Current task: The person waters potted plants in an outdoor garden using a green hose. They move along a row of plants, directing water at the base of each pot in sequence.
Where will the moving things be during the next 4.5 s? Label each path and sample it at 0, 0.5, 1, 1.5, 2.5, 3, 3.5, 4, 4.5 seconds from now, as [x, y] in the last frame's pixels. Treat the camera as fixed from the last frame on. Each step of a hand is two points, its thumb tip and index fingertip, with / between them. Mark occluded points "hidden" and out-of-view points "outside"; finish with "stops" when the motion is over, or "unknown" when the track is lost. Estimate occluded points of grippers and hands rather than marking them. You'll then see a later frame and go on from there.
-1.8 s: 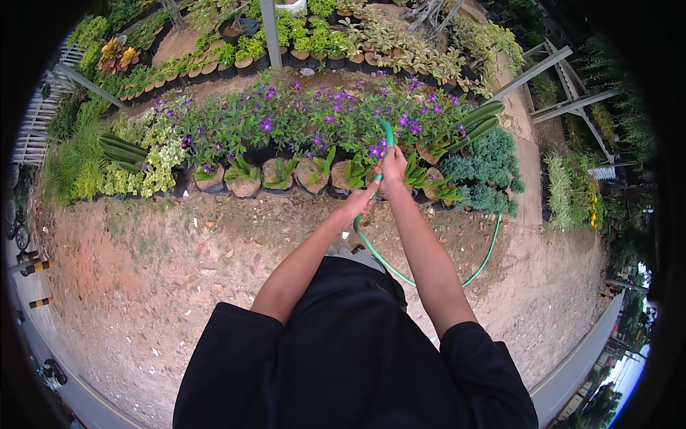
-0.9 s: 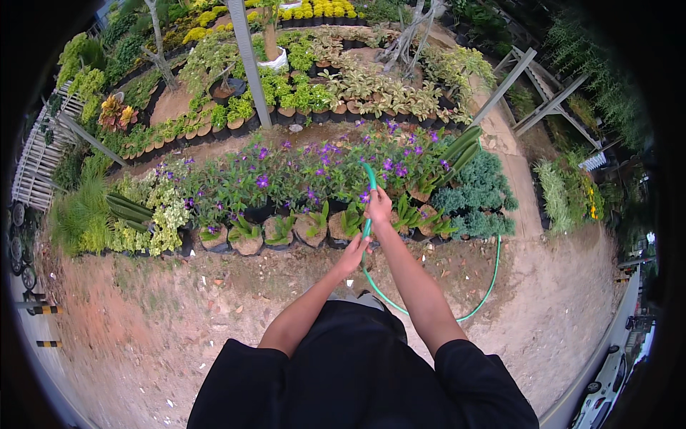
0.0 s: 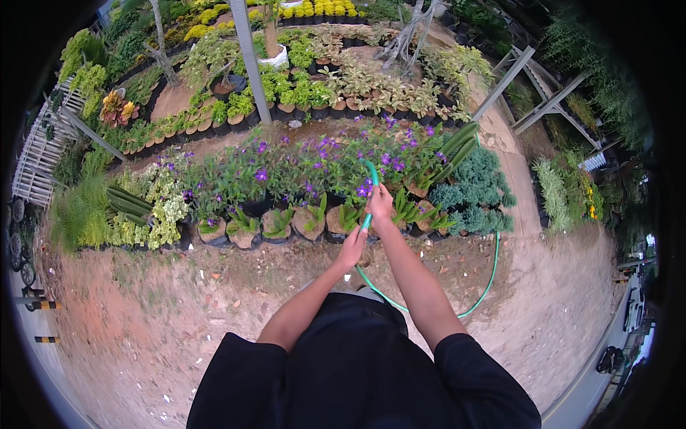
left hand: [365, 229]/[366, 238] [365, 230]/[364, 236] [366, 222]/[365, 226] [362, 219]/[361, 223] [363, 226]/[361, 233] stops

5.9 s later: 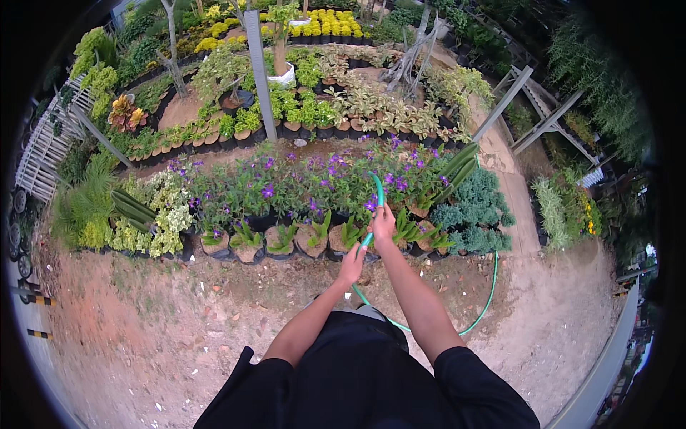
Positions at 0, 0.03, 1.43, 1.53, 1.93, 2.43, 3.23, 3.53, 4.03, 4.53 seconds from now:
green garden hose: [367, 240] [367, 241] [371, 225] [371, 224] [364, 252] [348, 292] [342, 312] [317, 307] [298, 301] [295, 303]
left hand: [363, 246]/[362, 252] [363, 246]/[362, 252] [367, 230]/[366, 236] [368, 231]/[367, 238] [361, 254]/[362, 266] [342, 299]/[340, 311] [337, 320]/[334, 332] [311, 314]/[308, 327] [293, 309]/[291, 321] [293, 307]/[292, 314]
right hand: [380, 206]/[379, 200] [380, 206]/[379, 200] [382, 189]/[381, 183] [383, 189]/[383, 183] [373, 217]/[372, 213] [354, 263]/[352, 255] [349, 285]/[349, 276] [327, 280]/[328, 272] [309, 273]/[313, 266] [337, 304]/[340, 298]

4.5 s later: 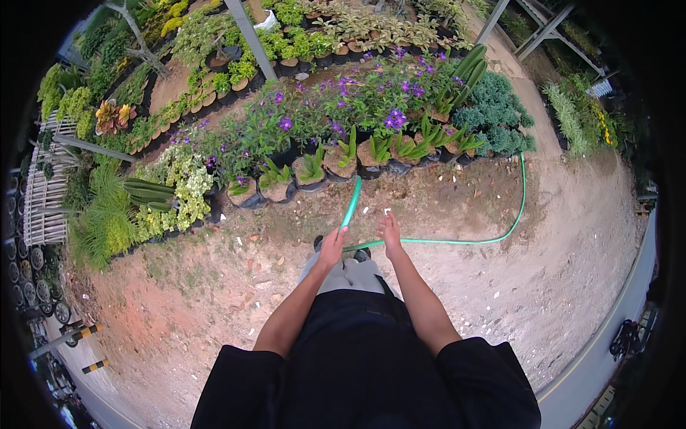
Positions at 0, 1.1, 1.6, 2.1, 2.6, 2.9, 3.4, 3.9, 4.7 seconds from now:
green garden hose: [345, 223] [350, 222] [368, 222] [338, 230] [348, 230] [346, 241] [347, 256] [369, 279] [343, 228]
left hand: [345, 227]/[344, 236] [328, 195]/[335, 209] [342, 193]/[350, 214] [335, 187]/[343, 207] [336, 183]/[345, 203] [340, 191]/[347, 211] [349, 205]/[355, 225] [380, 236]/[383, 255] [340, 167]/[343, 187]
right hand: [386, 216]/[387, 211] [427, 234]/[418, 237] [395, 230]/[380, 241] [437, 232]/[421, 243] [479, 278]/[474, 281] [473, 318]/[471, 319] [450, 365]/[448, 366] [423, 406]/[424, 408] [420, 360]/[419, 359]

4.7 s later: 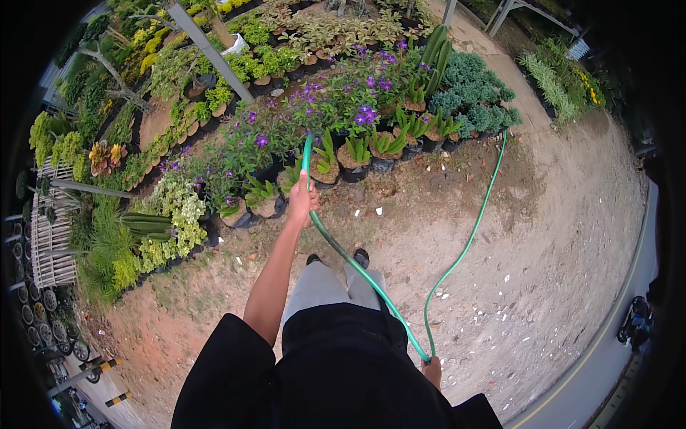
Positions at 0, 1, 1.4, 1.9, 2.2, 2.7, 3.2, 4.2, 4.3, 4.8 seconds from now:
green garden hose: [324, 232] [325, 228] [334, 230] [327, 224] [316, 220] [315, 203] [309, 217] stops
left hand: [303, 170]/[309, 189] [303, 174]/[308, 193] [323, 189]/[329, 201] [325, 192]/[329, 189] [319, 198]/[324, 194] [311, 208]/[312, 219] [306, 214]/[300, 229] [308, 215]/[303, 230] stops
right hand: [430, 357]/[429, 356] [426, 331]/[425, 331] [430, 295]/[430, 296] [375, 218]/[375, 219] [334, 176]/[331, 183] [321, 178]/[319, 179] [317, 187]/[315, 187] [319, 185]/[320, 183] [318, 185]/[321, 182] [315, 181]/[319, 177]

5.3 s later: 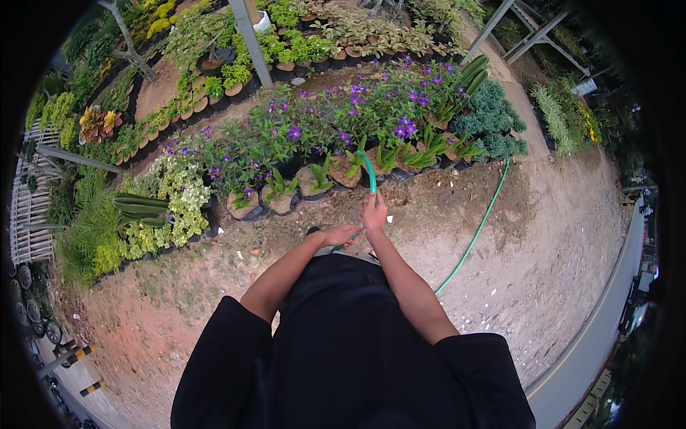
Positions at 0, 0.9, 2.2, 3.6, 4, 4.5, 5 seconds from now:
green garden hose: [358, 232] [361, 239] [358, 242] [362, 235] [369, 242] [370, 247] [368, 249]
left hand: [363, 225]/[355, 239] [367, 234]/[357, 247] [362, 236]/[355, 250] [362, 236]/[357, 247] [369, 240]/[363, 252] [370, 245]/[363, 258] [369, 248]/[363, 260]
right hand: [371, 192]/[371, 188] [375, 202]/[373, 201] [369, 202]/[367, 199] [371, 200]/[372, 192] [379, 206]/[381, 199] [379, 212]/[377, 209] [376, 214]/[375, 210]

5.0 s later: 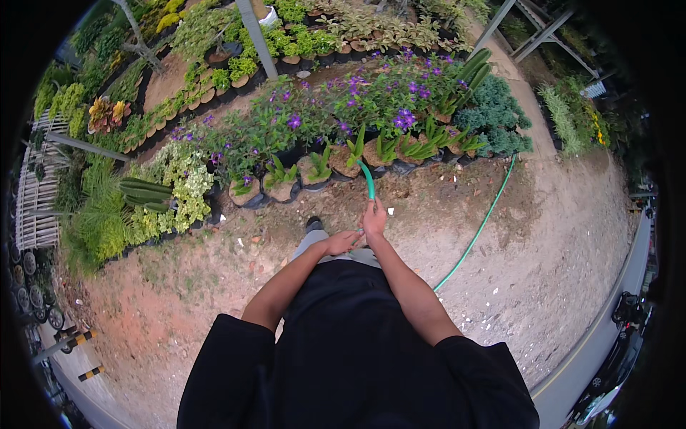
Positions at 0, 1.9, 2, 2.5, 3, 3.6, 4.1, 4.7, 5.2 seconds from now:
green garden hose: [361, 234] [344, 171] [346, 174] [357, 168] stops
left hand: [362, 232]/[356, 245] [347, 167]/[347, 177] [349, 170]/[348, 175] [361, 166]/[358, 172] [362, 162]/[359, 170] [357, 167]/[355, 173] stops
right hand: [370, 199]/[369, 195] [352, 132]/[353, 130] [355, 135]/[355, 133] [362, 129]/[364, 124] [361, 127]/[362, 123] [354, 130]/[356, 124] [354, 129]/[356, 124] [360, 132]/[355, 131] [356, 129]/[355, 124]

